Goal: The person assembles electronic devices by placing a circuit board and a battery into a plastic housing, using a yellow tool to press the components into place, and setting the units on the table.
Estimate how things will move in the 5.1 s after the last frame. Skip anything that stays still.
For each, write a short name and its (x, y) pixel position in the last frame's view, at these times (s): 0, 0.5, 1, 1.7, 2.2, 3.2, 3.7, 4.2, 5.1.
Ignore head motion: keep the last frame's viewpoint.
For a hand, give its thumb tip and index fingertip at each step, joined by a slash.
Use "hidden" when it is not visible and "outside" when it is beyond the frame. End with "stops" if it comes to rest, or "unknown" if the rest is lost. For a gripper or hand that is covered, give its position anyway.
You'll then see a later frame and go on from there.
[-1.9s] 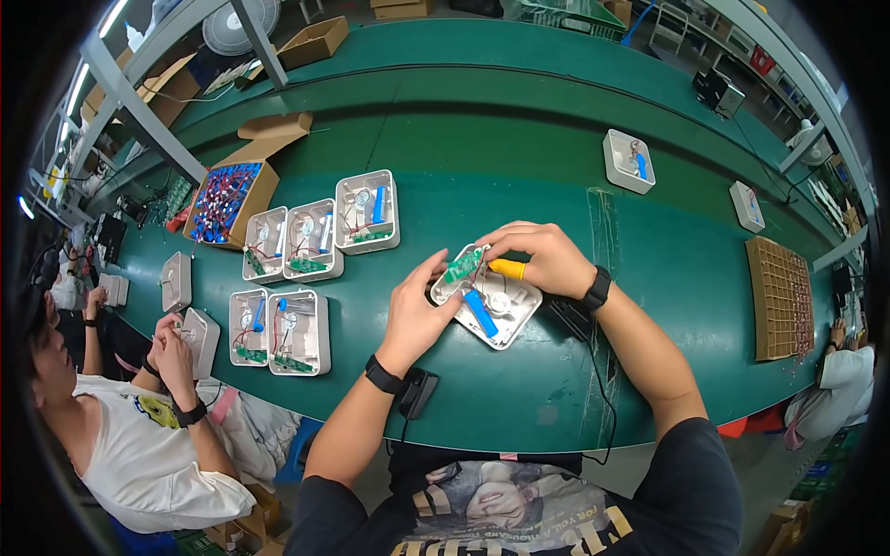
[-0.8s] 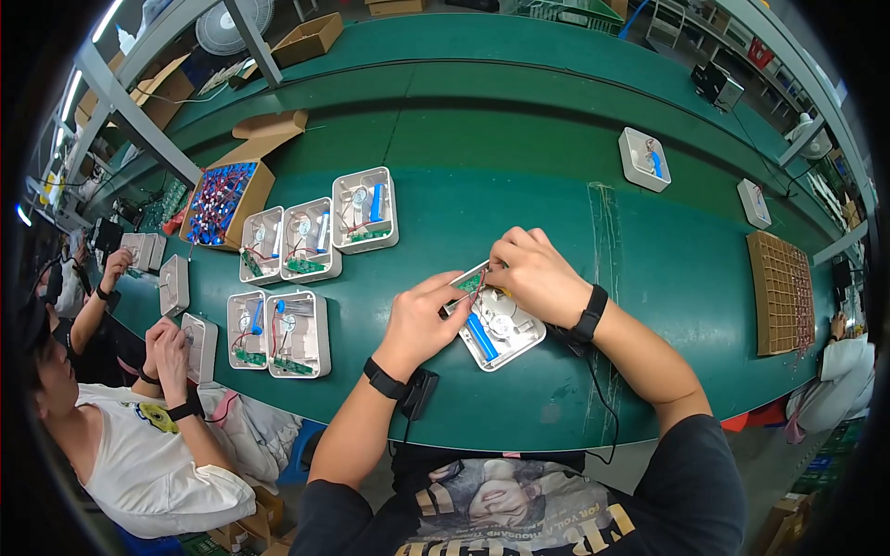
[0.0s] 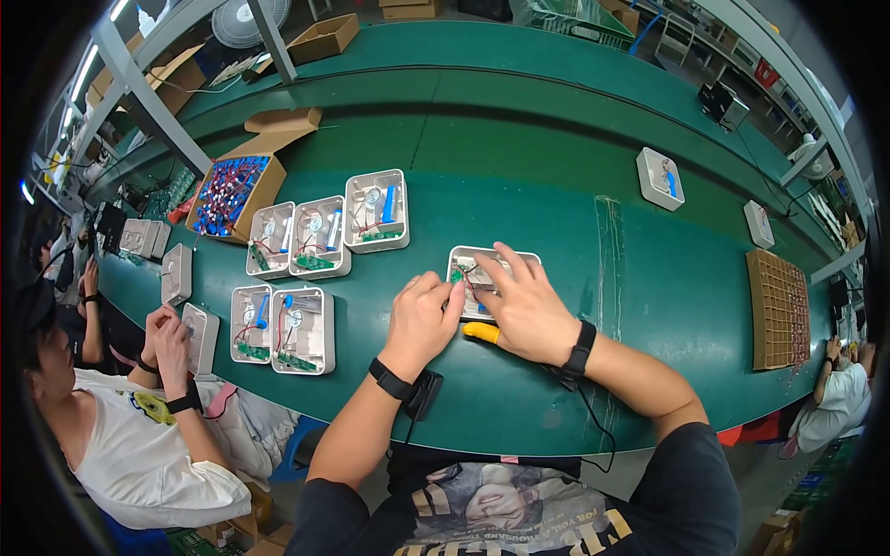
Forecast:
white plastic housing: (494, 282) (499, 290) (497, 302) (484, 304) (483, 308) (476, 315) (477, 312) (475, 314) (545, 204)
white plastic housing: (375, 210) (375, 210) (375, 210) (375, 210) (375, 210) (375, 210) (375, 210) (375, 210) (421, 220)
blue cylindrical battery: (484, 310) (509, 293) (523, 280) (541, 261) (541, 261) (525, 261) (506, 300) (498, 296) (567, 206)
green circuit board: (378, 235) (378, 235) (378, 235) (378, 235) (378, 235) (378, 235) (378, 235) (378, 235) (427, 257)
blue cylindrical battery: (389, 203) (389, 203) (389, 203) (389, 203) (389, 203) (389, 203) (389, 203) (389, 203) (436, 222)
left hand: (458, 288)/(451, 296) (477, 304)/(466, 306) (461, 298)/(455, 300) (460, 294)/(453, 297) (460, 294)/(452, 298) (466, 292)/(455, 295) (466, 293)/(455, 295) (468, 291)/(457, 293) (444, 269)/(433, 254)
right hand: (489, 320)/(480, 300) (502, 271)/(503, 264) (526, 254)/(520, 247) (500, 300)/(490, 293) (507, 316)/(487, 302) (533, 270)/(521, 253) (507, 279)/(493, 262) (512, 287)/(497, 264) (572, 240)/(566, 227)

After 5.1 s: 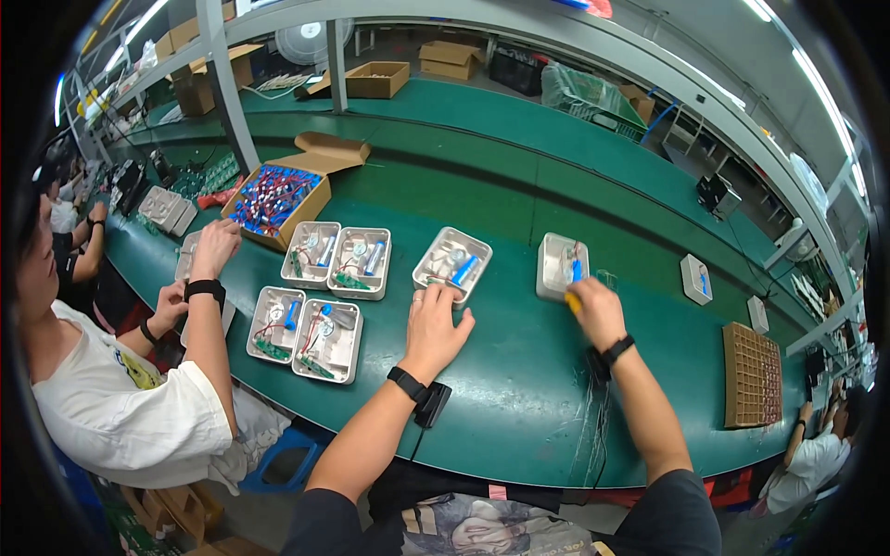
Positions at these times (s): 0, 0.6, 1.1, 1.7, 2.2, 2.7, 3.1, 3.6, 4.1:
white plastic housing: (562, 267) (604, 229) stops
white plastic housing: (452, 265) (504, 309) (505, 323) (501, 328) (507, 328) (508, 328) (512, 347) (493, 352) (498, 358)
blue cylindrical battery: (577, 271) (617, 230) stops
green circuit board: (453, 298) (478, 315) (475, 327) (472, 342) (499, 309) (502, 318) (504, 323) (495, 311) (501, 308)
blue cylindrical battery: (464, 270) (500, 330) (498, 346) (500, 342) hidden hidden hidden hidden hidden
left hand: (463, 312)/(456, 297) (482, 334)/(476, 333) (480, 335)/(472, 336) (476, 326)/(479, 321) (486, 327)/(476, 311) (484, 323)/(480, 326) (496, 326)/(491, 329) (473, 343)/(460, 313) (478, 362)/(458, 314)
right hand: (572, 303)/(569, 292) (502, 347)/(502, 324) (491, 356)/(500, 340) (492, 351)/(491, 337) (538, 315)/(533, 316) (537, 303)/(531, 295) (536, 328)/(526, 317) (521, 325)/(519, 314) (522, 322)/(519, 312)

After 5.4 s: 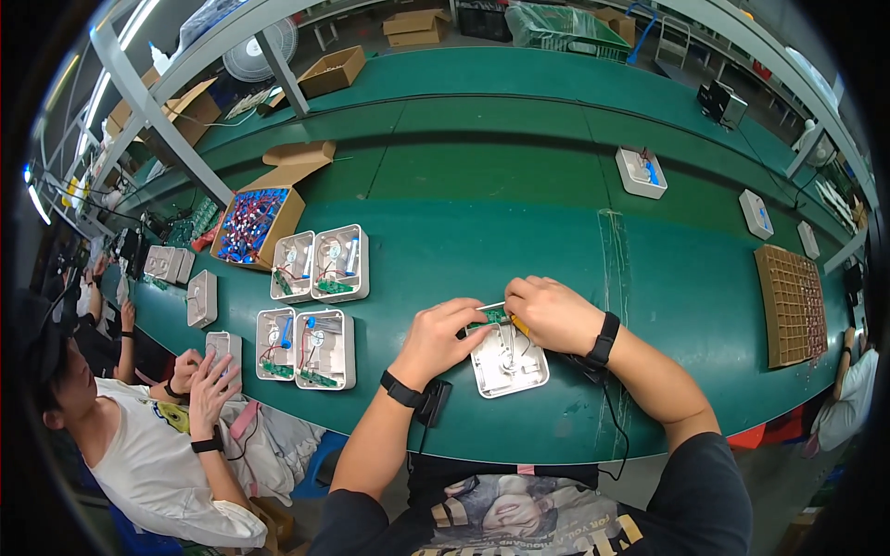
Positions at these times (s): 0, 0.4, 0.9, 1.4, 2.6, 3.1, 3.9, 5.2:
white plastic housing: (506, 350) (505, 353) (506, 352) (487, 311) (500, 322) (503, 324) (502, 323) (488, 301)
green circuit board: (489, 318) (490, 321) (492, 320) (465, 288) (480, 296) (482, 295) (483, 294) (461, 287)
blue cylindrical battery: hidden hidden hidden (509, 280) (536, 291) (517, 311) (518, 319) (493, 283)
left hand: (489, 329)/(481, 319) (487, 331)/(479, 322) (487, 328)/(482, 324) (463, 301)/(455, 304) (475, 307)/(467, 308) (477, 308)/(469, 309) (476, 307)/(467, 308) (465, 300)/(455, 305)
right hand: (523, 319)/(515, 311) (522, 320)/(517, 315) (518, 316)/(512, 309) (506, 309)/(500, 289) (532, 298)/(525, 282) (510, 307)/(506, 288) (513, 305)/(506, 291) (504, 350)/(504, 288)

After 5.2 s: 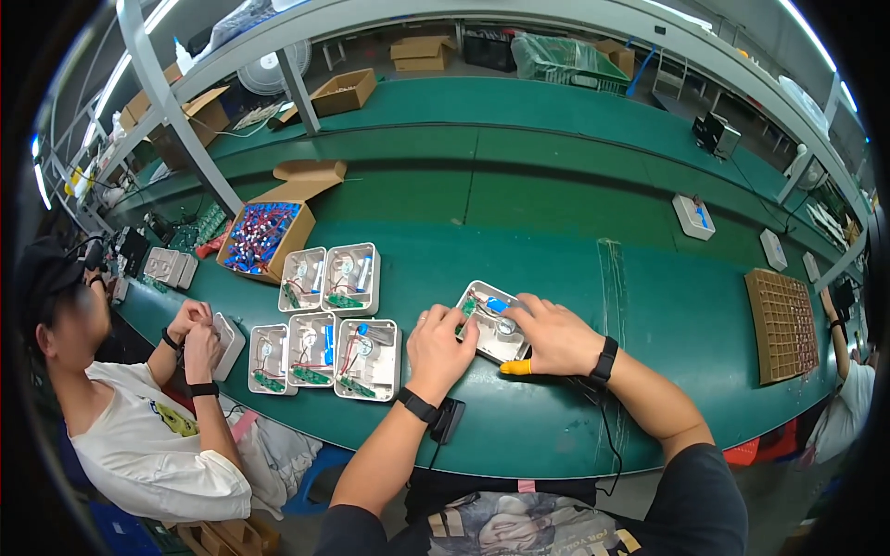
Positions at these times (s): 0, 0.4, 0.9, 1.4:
white plastic housing: (494, 322) (490, 315) (482, 308) (481, 319)
green circuit board: (467, 309) (461, 299) (454, 287) (463, 294)
left hand: (471, 321)/(461, 326) (460, 314)/(455, 318) (451, 309)/(448, 309) (460, 312)/(458, 310)
right hand: (508, 369)/(509, 311) (527, 313)/(511, 286) (514, 323)/(494, 293) (520, 339)/(506, 334)

